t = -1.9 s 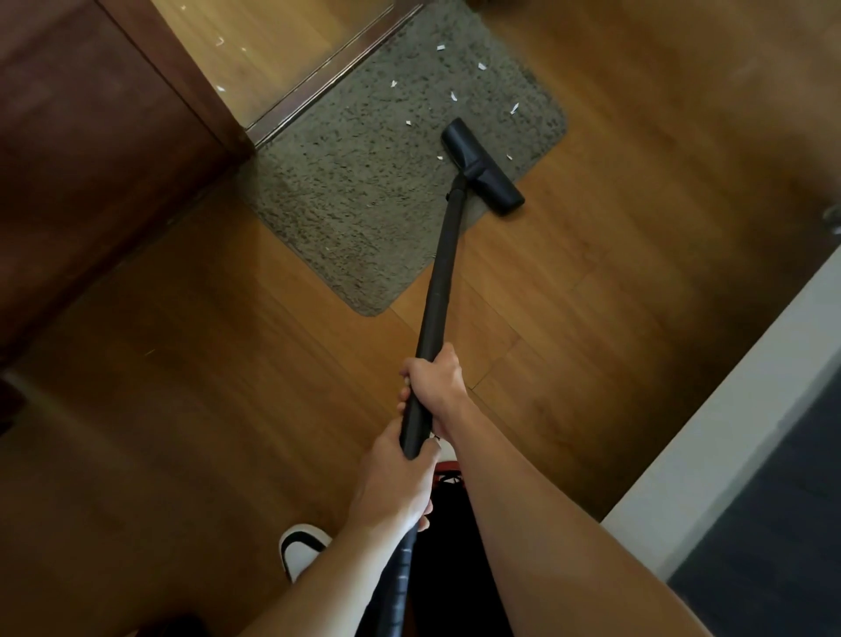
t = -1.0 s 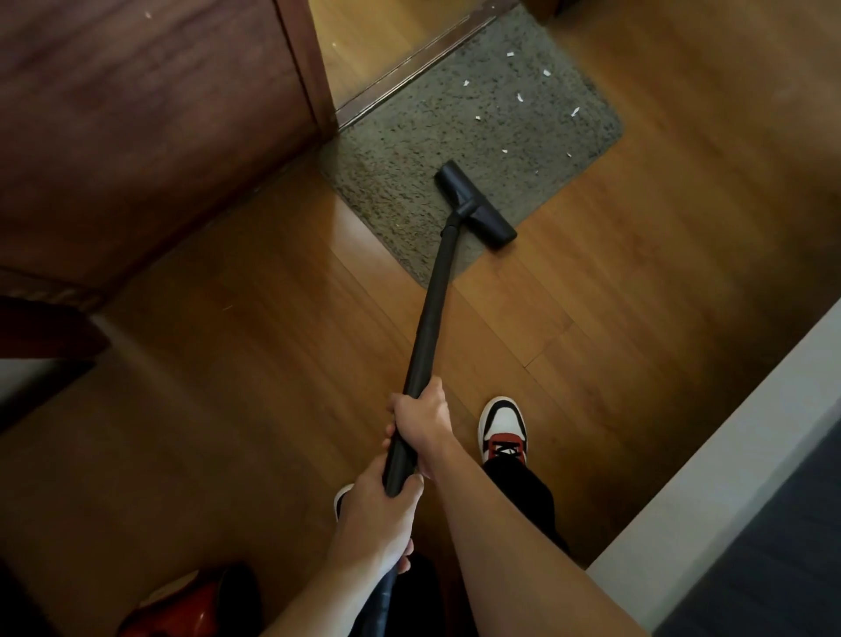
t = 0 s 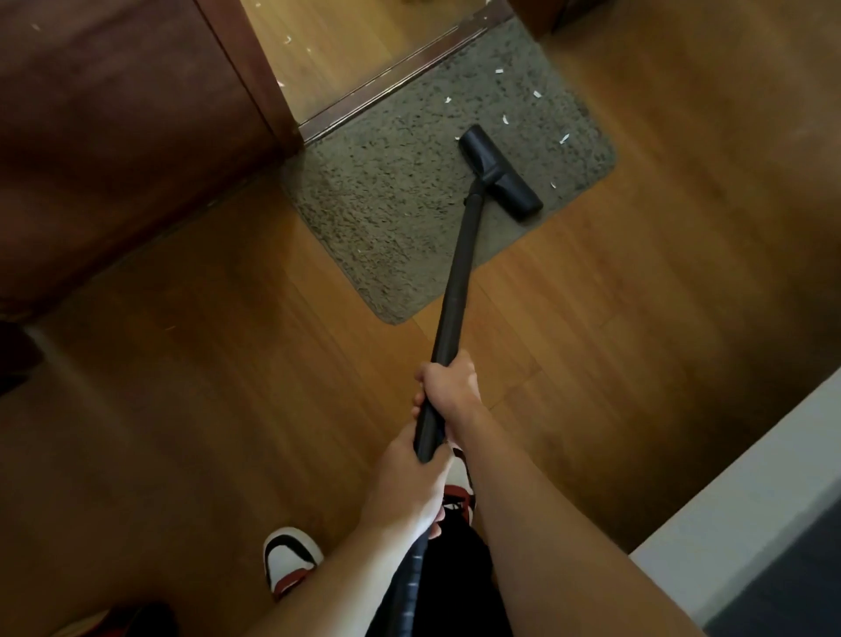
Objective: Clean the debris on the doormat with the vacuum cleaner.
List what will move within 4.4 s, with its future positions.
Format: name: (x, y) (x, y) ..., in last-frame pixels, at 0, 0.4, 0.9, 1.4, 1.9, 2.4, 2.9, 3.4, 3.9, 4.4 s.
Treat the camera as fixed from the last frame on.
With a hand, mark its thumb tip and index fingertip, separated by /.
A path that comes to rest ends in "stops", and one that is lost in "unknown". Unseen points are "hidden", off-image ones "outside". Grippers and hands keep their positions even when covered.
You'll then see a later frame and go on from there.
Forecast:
black vacuum wand with floor nozzle and hose: (456, 299) (492, 292) (433, 342) (322, 372) (340, 300) (415, 209) (413, 192) (327, 270) (313, 288) (391, 216)
left hand: (447, 436)/(448, 443) (486, 425)/(480, 433) (402, 487)/(403, 492) (291, 535)/(290, 551) (319, 442)/(320, 459) (412, 341)/(414, 357) (409, 316)/(409, 329) (299, 420)/(304, 411) (283, 445)/(289, 435) (379, 353)/(382, 343)
right hand: (420, 376)/(434, 361) (453, 366)/(465, 353) (388, 417)/(405, 403) (288, 449)/(315, 428) (314, 383)/(331, 362) (387, 300)/(400, 284) (386, 275)/(403, 261) (297, 353)/(316, 338) (282, 380)/(302, 354) (363, 302)/(380, 285)

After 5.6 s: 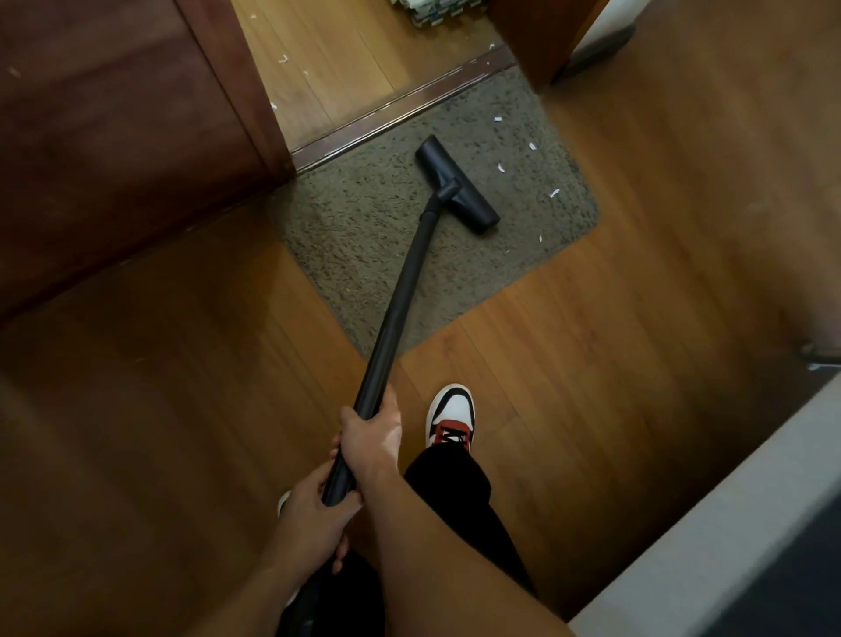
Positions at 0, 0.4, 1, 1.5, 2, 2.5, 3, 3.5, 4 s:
black vacuum wand with floor nozzle and hose: (393, 326) (385, 369) (441, 303) (502, 250) (495, 296) (448, 365) (436, 385) (503, 336) (549, 287)
left hand: (362, 488)/(362, 474) (342, 540)/(345, 517) (420, 452)/(422, 452) (486, 387)/(484, 394) (468, 444)/(466, 448) (391, 528)/(386, 538) (372, 550)/(370, 558) (456, 480)/(450, 487) (511, 420)/(506, 423)
right hand: (347, 414)/(379, 381) (334, 455)/(368, 420) (402, 382)/(416, 362) (461, 330)/(469, 316) (450, 373)/(461, 357) (391, 438)/(407, 420) (377, 461)/(402, 434) (447, 402)/(460, 390) (495, 352)/(503, 345)

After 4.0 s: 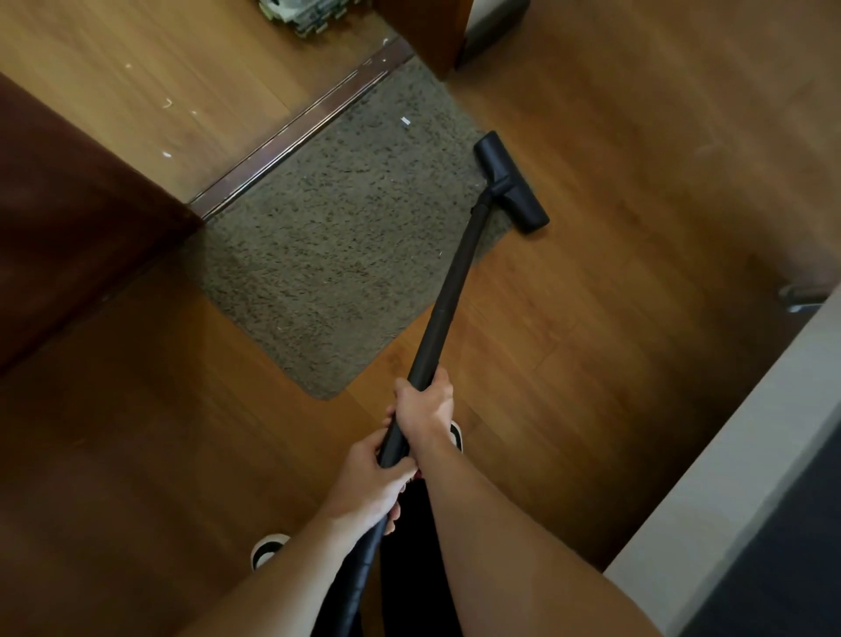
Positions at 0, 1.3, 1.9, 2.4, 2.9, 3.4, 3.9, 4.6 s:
black vacuum wand with floor nozzle and hose: (445, 305) (334, 432) (376, 357) (425, 295) (417, 306) (316, 392) (258, 377) (343, 240)
left hand: (416, 460)/(412, 463) (266, 627)/(267, 636) (333, 527)/(329, 539) (398, 446)/(394, 452) (392, 461)/(390, 465) (278, 572)/(270, 590) (227, 564)/(226, 576) (337, 385)/(338, 393)
right hand: (403, 383)/(414, 372) (283, 520)/(314, 488) (334, 436)/(348, 425) (385, 374)/(396, 366) (379, 388)/(391, 377) (280, 476)/(298, 456) (234, 468)/(257, 441) (321, 321)/(336, 309)

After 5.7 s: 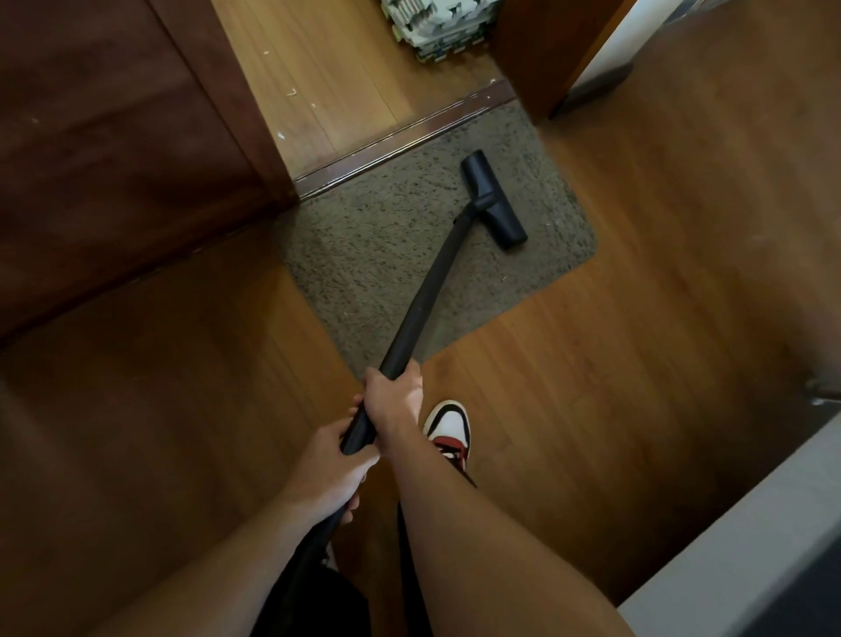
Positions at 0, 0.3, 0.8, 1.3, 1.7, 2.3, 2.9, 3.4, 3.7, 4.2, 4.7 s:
black vacuum wand with floor nozzle and hose: (419, 310) (398, 365) (485, 330) (538, 292) (498, 308) (351, 382) (356, 346) (441, 255) (473, 223) (444, 288) (307, 454)
left hand: (379, 446)/(376, 456) (338, 521)/(335, 532) (431, 464)/(427, 471) (494, 416)/(494, 417) (451, 431)/(451, 432) (287, 543)/(294, 540) (316, 502)/(316, 500) (420, 385)/(419, 385) (457, 347)/(453, 347) (415, 421)/(416, 423) outside/(244, 593)
right hand: (373, 376)/(388, 368) (347, 434)/(362, 421) (427, 392)/(439, 387) (485, 355)/(495, 349) (448, 366)/(459, 362) (306, 457)/(325, 444) (320, 423)/(338, 407) (406, 330)/(415, 323) (436, 300)/(445, 295) (402, 361)/(415, 354) (282, 492)/(303, 481)

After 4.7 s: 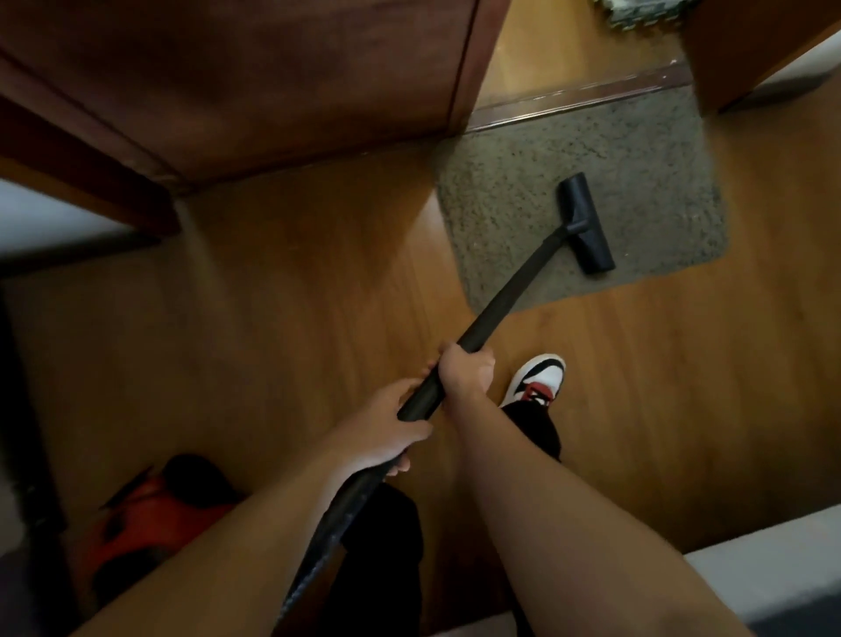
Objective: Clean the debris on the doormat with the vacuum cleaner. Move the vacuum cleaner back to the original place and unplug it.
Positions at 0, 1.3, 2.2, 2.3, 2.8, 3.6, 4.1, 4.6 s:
black vacuum wand with floor nozzle and hose: (490, 319) (285, 386) outside outside outside outside outside outside
left hand: (429, 426)/(434, 398) outside (107, 616)/(84, 619) (129, 613)/(104, 620) (127, 581)/(80, 576) (121, 540)/(93, 533) (120, 539)/(95, 531) (88, 604)/(61, 609)
right hand: (447, 349)/(458, 350) (309, 404)/(295, 397) outside outside outside outside outside outside

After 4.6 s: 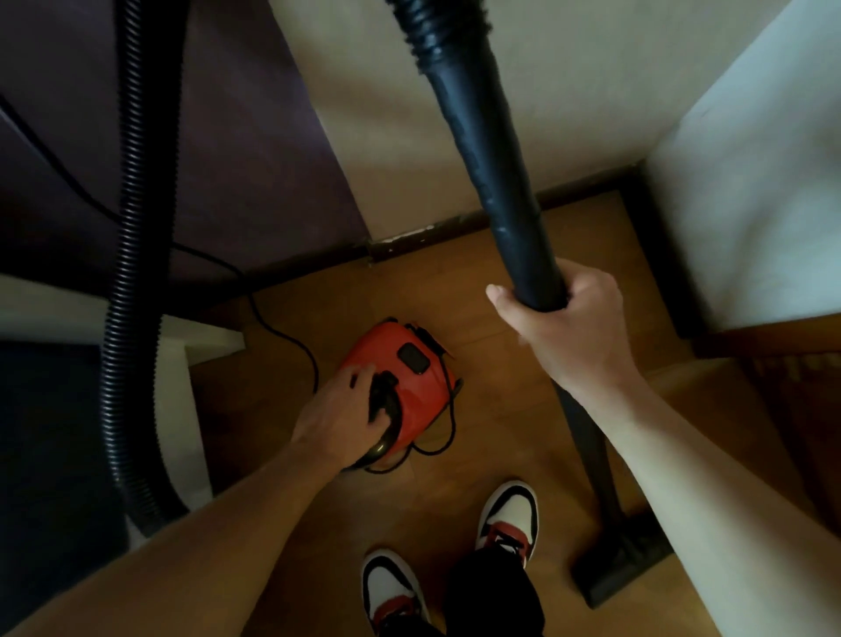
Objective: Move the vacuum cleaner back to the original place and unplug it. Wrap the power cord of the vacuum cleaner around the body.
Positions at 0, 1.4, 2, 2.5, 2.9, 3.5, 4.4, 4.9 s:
black vacuum wand with floor nozzle and hose: (539, 286) (397, 262) (331, 202) (308, 139) (315, 99) (312, 103) (384, 179) (451, 288)
black power plug with cord: hidden hidden outside outside outside outside (295, 316) (356, 379)
left hand: (386, 402)/(371, 359) (460, 350)/(458, 341) (260, 246)/(247, 202) outside outside outside (321, 324)/(313, 337) (383, 389)/(369, 372)
right hand: (493, 284)/(516, 306) (320, 317)/(354, 295) (259, 247)/(319, 250) (223, 183)/(319, 207) (235, 140)/(311, 171) (242, 143)/(307, 180) (304, 188)/(353, 200) (370, 263)/(406, 260)

